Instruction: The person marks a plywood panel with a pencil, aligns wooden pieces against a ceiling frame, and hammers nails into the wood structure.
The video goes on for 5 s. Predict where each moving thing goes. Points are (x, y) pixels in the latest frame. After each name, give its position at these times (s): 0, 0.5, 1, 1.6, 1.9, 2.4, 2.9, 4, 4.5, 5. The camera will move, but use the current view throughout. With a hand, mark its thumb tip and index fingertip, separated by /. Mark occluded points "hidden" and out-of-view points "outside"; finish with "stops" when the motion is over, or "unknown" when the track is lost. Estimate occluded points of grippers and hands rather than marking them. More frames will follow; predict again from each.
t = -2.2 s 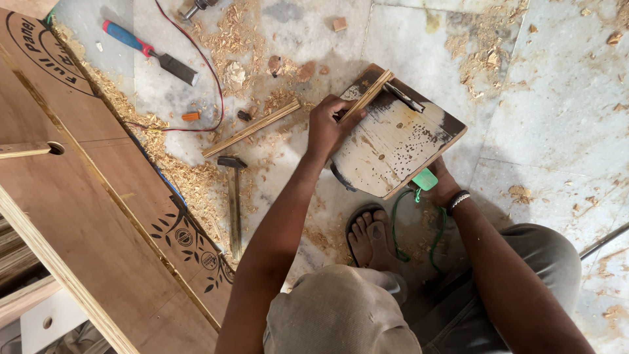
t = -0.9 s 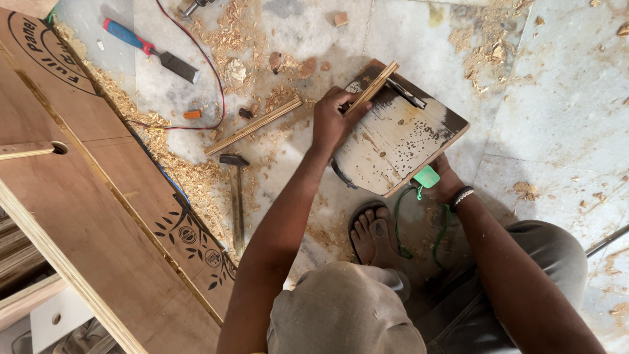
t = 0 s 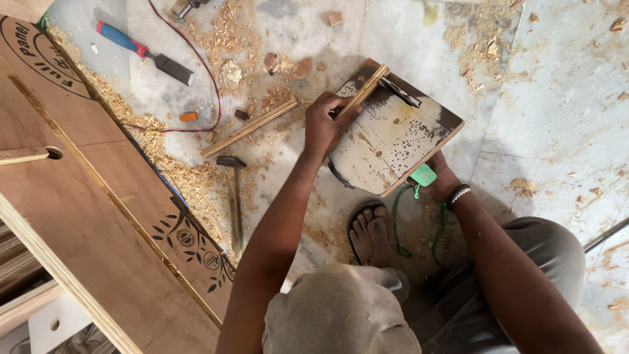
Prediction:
short notched plywood strip: (362, 92) (359, 96) (356, 86) (240, 95) (253, 109) (226, 169) (146, 123) (112, 144) (104, 143) (104, 144)
large printed plywood frame: (105, 201) (105, 201) (105, 201) (105, 201) (105, 201) (105, 201) (132, 228) (131, 233) (126, 233) (120, 233)
left hand: (365, 103)/(357, 93) (363, 107)/(354, 100) (360, 93)/(352, 84) (227, 97)/(242, 79) (247, 136)/(245, 117) (226, 196)/(208, 169) (125, 272)/(87, 277) (122, 278)/(83, 282) (118, 277)/(81, 278) (122, 281)/(79, 283)
right hand: (396, 176)/(411, 127) (398, 180)/(414, 125) (399, 178)/(411, 126) (421, 176)/(418, 142) (363, 185)/(363, 140) (225, 183)/(220, 172) (155, 125)/(145, 120) (117, 143)/(105, 134) (104, 143)/(94, 136) (110, 142)/(95, 135)

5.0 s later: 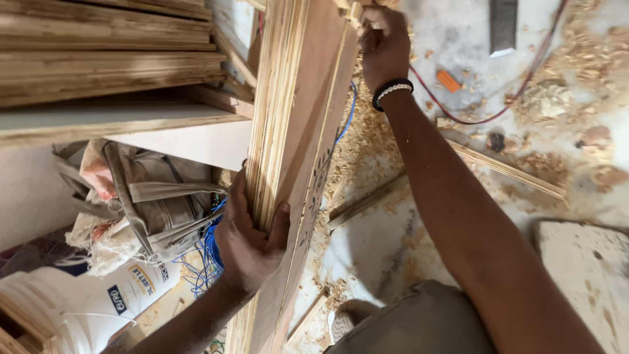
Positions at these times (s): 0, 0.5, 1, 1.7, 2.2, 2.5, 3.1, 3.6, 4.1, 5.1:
short notched plywood strip: (356, 14) (420, 60) outside (383, 286) (375, 161) (372, 146) (369, 156) (367, 161) (365, 169) (373, 99)
wooden-handled hammer: (371, 199) (371, 199) (371, 199) (371, 199) (371, 199) (371, 199) (371, 199) (416, 197) outside (395, 248)
large printed plywood frame: (297, 138) (309, 137) (309, 136) (306, 130) stops
left hand: (280, 203)/(240, 167) (298, 210)/(259, 177) (303, 200)/(266, 168) (327, 252)/(287, 194) (342, 176)/(342, 161) (345, 161)/(346, 147) (337, 166)/(349, 152) (339, 167)/(339, 158) (339, 163)/(348, 140) (367, 76)/(369, 65)
right hand: (361, 18)/outside (426, 57)/(430, 49) outside/(471, 329) (399, 306)/(400, 285) (491, 202)/(510, 180) (495, 167)/(501, 156) (471, 176)/(479, 185) (427, 167)/(420, 173) (521, 317)/(496, 311) (399, 205)/(384, 206)

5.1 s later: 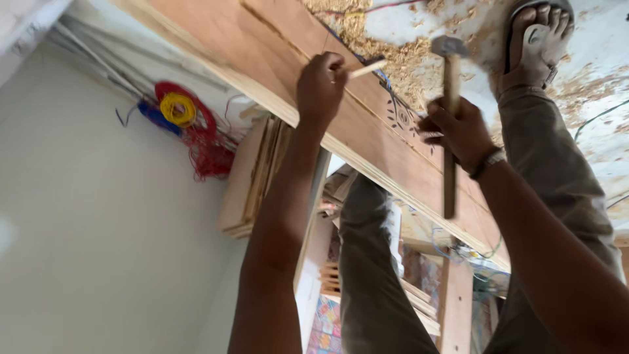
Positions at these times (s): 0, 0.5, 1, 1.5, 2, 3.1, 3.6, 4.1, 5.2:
short notched plywood strip: (362, 71) (415, 57) outside outside (377, 37) (325, 55) (319, 59) (315, 60) (312, 61)
wooden-handled hammer: (450, 128) (426, 80) (414, 27) outside (387, 49) (344, 79) (381, 129) (357, 124) (365, 102)
large printed plywood frame: (359, 113) (287, 95) (276, 48) (278, 59) (319, 83) (326, 110) stops
left hand: (346, 68)/(341, 61) (290, 59)/(247, 55) outside outside (269, 29)/(237, 47) (313, 83)/(308, 66) (315, 76)/(310, 64) (317, 79)/(304, 61) (311, 82)/(300, 66)
right hand: (431, 105)/(429, 106) (421, 47)/(405, 53) outside outside (379, 27)/(376, 21) (329, 55)/(333, 54) (365, 111)/(366, 112) (343, 110)/(346, 108) (359, 105)/(357, 102)

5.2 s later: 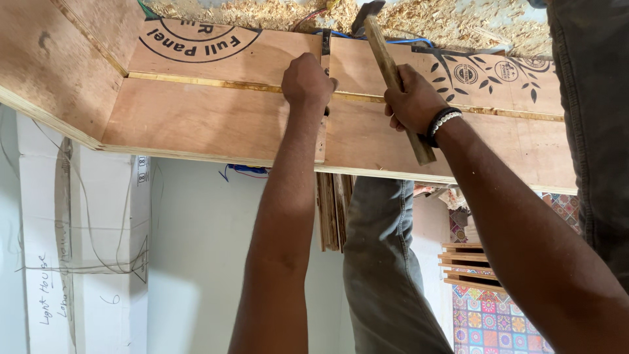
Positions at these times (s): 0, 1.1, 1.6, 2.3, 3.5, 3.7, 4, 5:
wooden-handled hammer: (395, 84) (388, 85) (388, 80) (369, 74) (369, 45) (365, 63) (366, 38) (379, 40)
right hand: (389, 91)/(389, 84) (384, 91)/(386, 86) (381, 88)/(387, 82) (367, 74)/(373, 68) (370, 79)/(383, 72) (369, 81)/(379, 77) (363, 75)/(376, 69) (376, 79)/(384, 67)

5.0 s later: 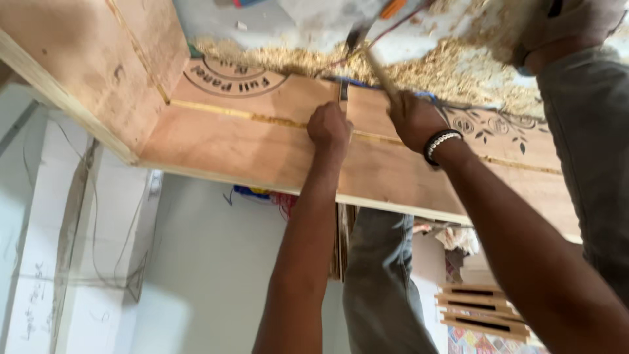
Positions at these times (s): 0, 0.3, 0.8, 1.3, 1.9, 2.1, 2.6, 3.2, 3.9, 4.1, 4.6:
wooden-handled hammer: (390, 90) (401, 126) (403, 159) (403, 178) (406, 152) (406, 158) (446, 153) (528, 116) (546, 112) (518, 117) (512, 123)
large printed plywood frame: (370, 154) (370, 154) (370, 154) (370, 154) (370, 154) (370, 154) (367, 152) (365, 176) (373, 154) stops
left hand: (348, 119)/(338, 114) (356, 119)/(339, 120) (299, 143)/(298, 147) (298, 149)/(298, 153) (300, 151)/(300, 156) (299, 152)/(298, 156) (302, 148)/(300, 154) (312, 160)/(290, 159) (338, 141)/(338, 147) (327, 136)/(322, 145) (317, 170)/(325, 149)
right hand: (386, 122)/(393, 113) (392, 136)/(401, 140) (398, 173)/(406, 178) (399, 175)/(393, 182) (399, 170)/(404, 170) (397, 170)/(405, 172) (438, 164)/(440, 166) (532, 150)/(535, 139) (545, 138)/(536, 124) (523, 142)/(516, 133) (503, 140)/(495, 132)

